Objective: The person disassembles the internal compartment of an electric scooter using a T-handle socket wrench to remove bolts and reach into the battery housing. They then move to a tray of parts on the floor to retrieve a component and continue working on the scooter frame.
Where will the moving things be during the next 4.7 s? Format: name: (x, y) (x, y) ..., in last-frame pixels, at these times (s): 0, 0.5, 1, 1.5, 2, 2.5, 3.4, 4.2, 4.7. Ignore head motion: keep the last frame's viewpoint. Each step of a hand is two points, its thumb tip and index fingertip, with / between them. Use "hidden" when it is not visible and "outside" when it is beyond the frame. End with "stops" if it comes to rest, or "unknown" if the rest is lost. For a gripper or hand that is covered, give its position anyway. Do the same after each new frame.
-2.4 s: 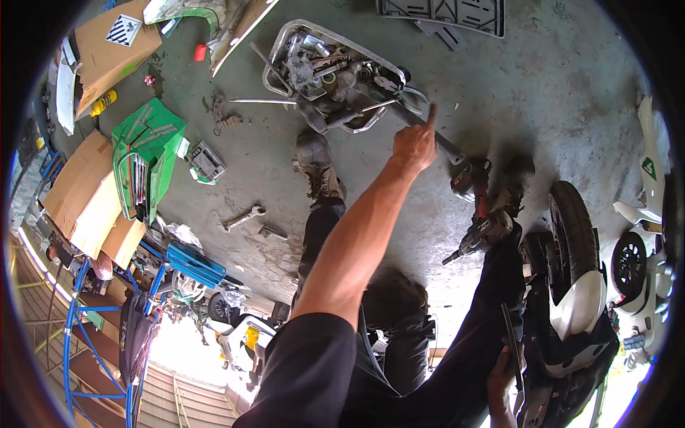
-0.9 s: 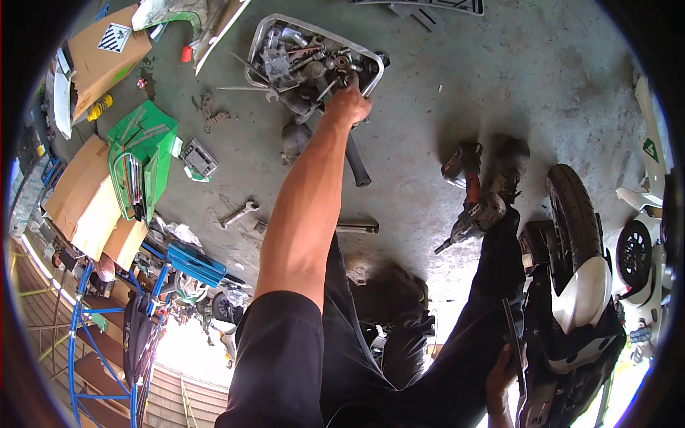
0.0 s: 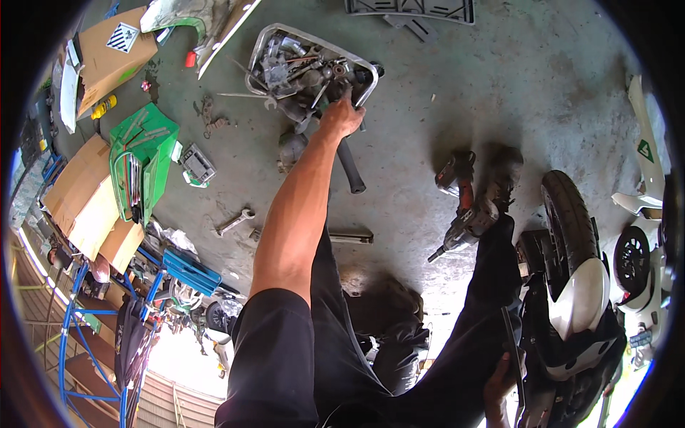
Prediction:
long black T-handle socket wrench: (513, 351) (521, 361) (524, 354) (528, 361) (499, 353) (437, 365) (407, 371) (454, 412) (461, 415)
small metal bolts: hidden hidden (321, 77) hidden hidden hidden hidden hidden outside
left hand: (365, 110)/(350, 83) (340, 84)/(334, 84) (341, 85)/(331, 88) (339, 74)/(326, 83) (299, 155)/(295, 149) (142, 204)/(148, 202) (474, 413)/(460, 402) outside outside
right hand: (509, 355)/(508, 349) (517, 361)/(514, 359) (521, 358)/(517, 354) (521, 360)/(522, 356) (489, 345)/(496, 339) (420, 379)/(429, 366) (396, 377)/(395, 367) (448, 416)/(446, 410) (457, 419)/(456, 414)

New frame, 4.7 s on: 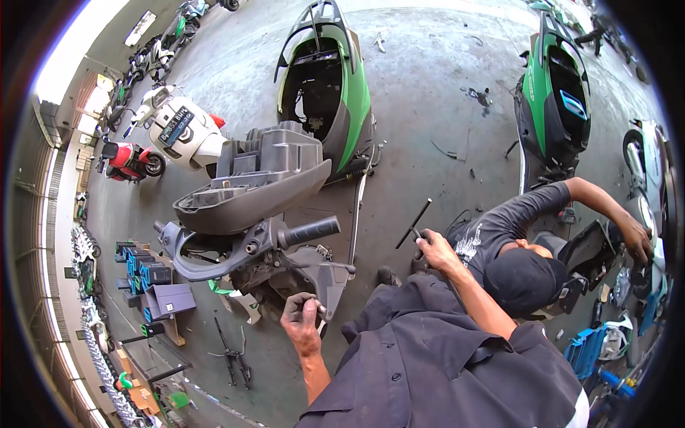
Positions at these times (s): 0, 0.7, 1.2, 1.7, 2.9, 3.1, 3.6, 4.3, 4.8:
long black T-handle socket wrench: (414, 226) (434, 99) (438, 45) outside outside outside (321, 6) (329, 12) (321, 16)
second black T-handle wrench: (316, 32) (316, 32) (316, 32) (316, 32) (318, 8) stops
small metal bolts: (321, 314) (332, 140) (378, 57) (344, 43) hidden hidden (306, 41) hidden hidden
left hand: (308, 303)/(311, 300) (324, 139)/(328, 142) (377, 52)/(380, 58) (349, 37)/(349, 42) outside/(288, 2) outside (303, 39)/(306, 42) (310, 55)/(304, 61) (312, 56)/(307, 61)
right hand: (417, 240)/(419, 242) (435, 102)/(437, 103) (456, 29)/(452, 28) outside outside outside outside outside/(339, 1) (331, 3)/(326, 8)

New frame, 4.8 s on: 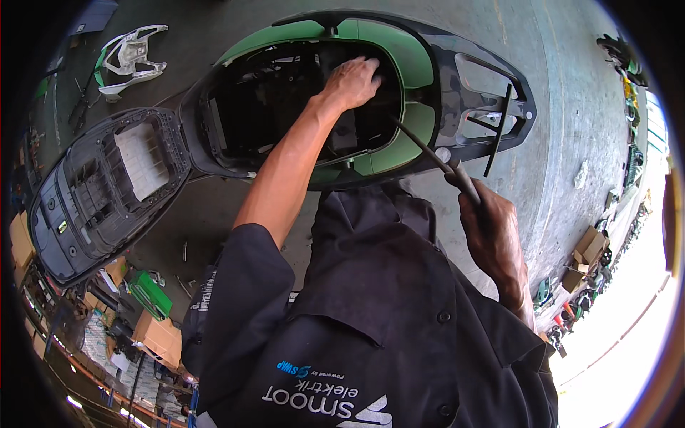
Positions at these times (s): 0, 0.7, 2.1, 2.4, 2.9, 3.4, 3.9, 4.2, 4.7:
long black T-handle socket wrench: (437, 158) (448, 173) (548, 142) (544, 139) (538, 149) (536, 154) (526, 151) (522, 149) (517, 148)
left hand: (378, 78)/(371, 67) (366, 82)/(358, 79) (343, 137)/(335, 134) (344, 136)/(335, 133) (342, 137)/(332, 133) (340, 141)/(333, 133) (341, 130)/(336, 128) (343, 131)/(338, 128) (348, 129)/(342, 128)
right hand: (462, 206)/(459, 182) (479, 207)/(469, 191) (583, 208)/(568, 188) (585, 201)/(568, 183) (577, 205)/(563, 189) (572, 208)/(558, 192) (562, 204)/(550, 190) stops

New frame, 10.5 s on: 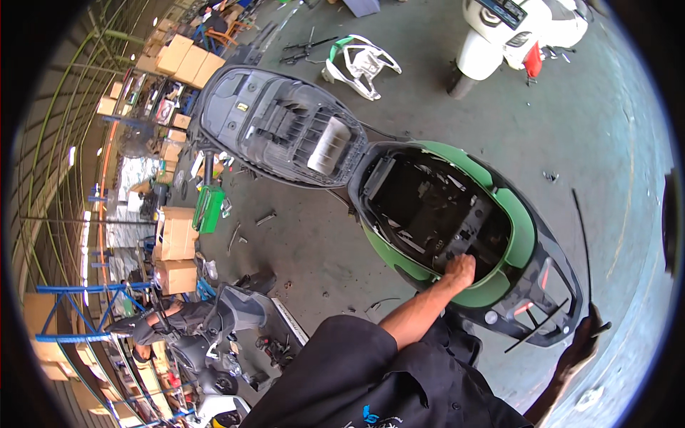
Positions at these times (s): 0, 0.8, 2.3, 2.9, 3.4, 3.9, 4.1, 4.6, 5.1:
long black T-handle socket wrench: (588, 262) (579, 238) (580, 241) (580, 239) (581, 237) stops
left hand: (471, 262)/(469, 266) (470, 258)/(471, 262) (453, 266)/(450, 265) (460, 267)/(459, 268) (470, 262)/(469, 264) (476, 261)/(474, 264) (474, 262)/(473, 263) (474, 260)/(472, 262) (476, 256)/(474, 258)
right hand: (590, 322)/(593, 308) (581, 277)/(589, 266) (587, 277)/(585, 269) (587, 276)/(585, 268) (587, 275)/(587, 266) (588, 270)/(587, 262) stops

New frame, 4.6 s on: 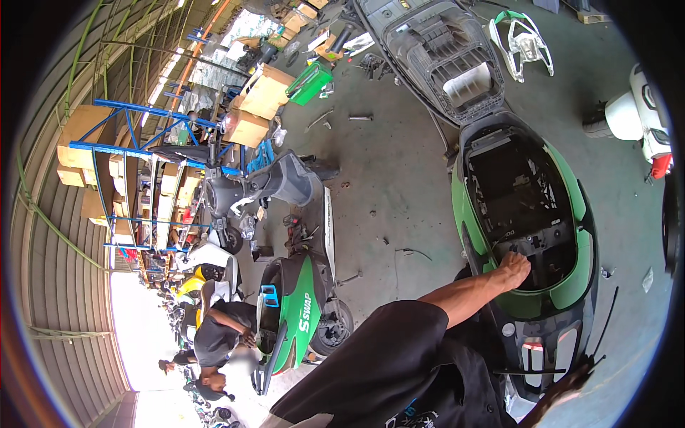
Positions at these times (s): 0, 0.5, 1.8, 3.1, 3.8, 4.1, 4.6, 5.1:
left hand: (522, 273)/(520, 274) (526, 271)/(523, 272) (526, 273)/(523, 277) (527, 272)/(524, 274) (525, 274)/(522, 274) (527, 271)/(524, 273) (522, 274)/(519, 276) (517, 259)/(511, 257)
right hand: (588, 366)/(592, 361) (589, 366)/(593, 361) (589, 366)/(593, 361) (588, 365)/(593, 360) (589, 365)/(593, 359) (589, 364)/(593, 358) (587, 365)/(593, 360) (591, 388)/(600, 371)

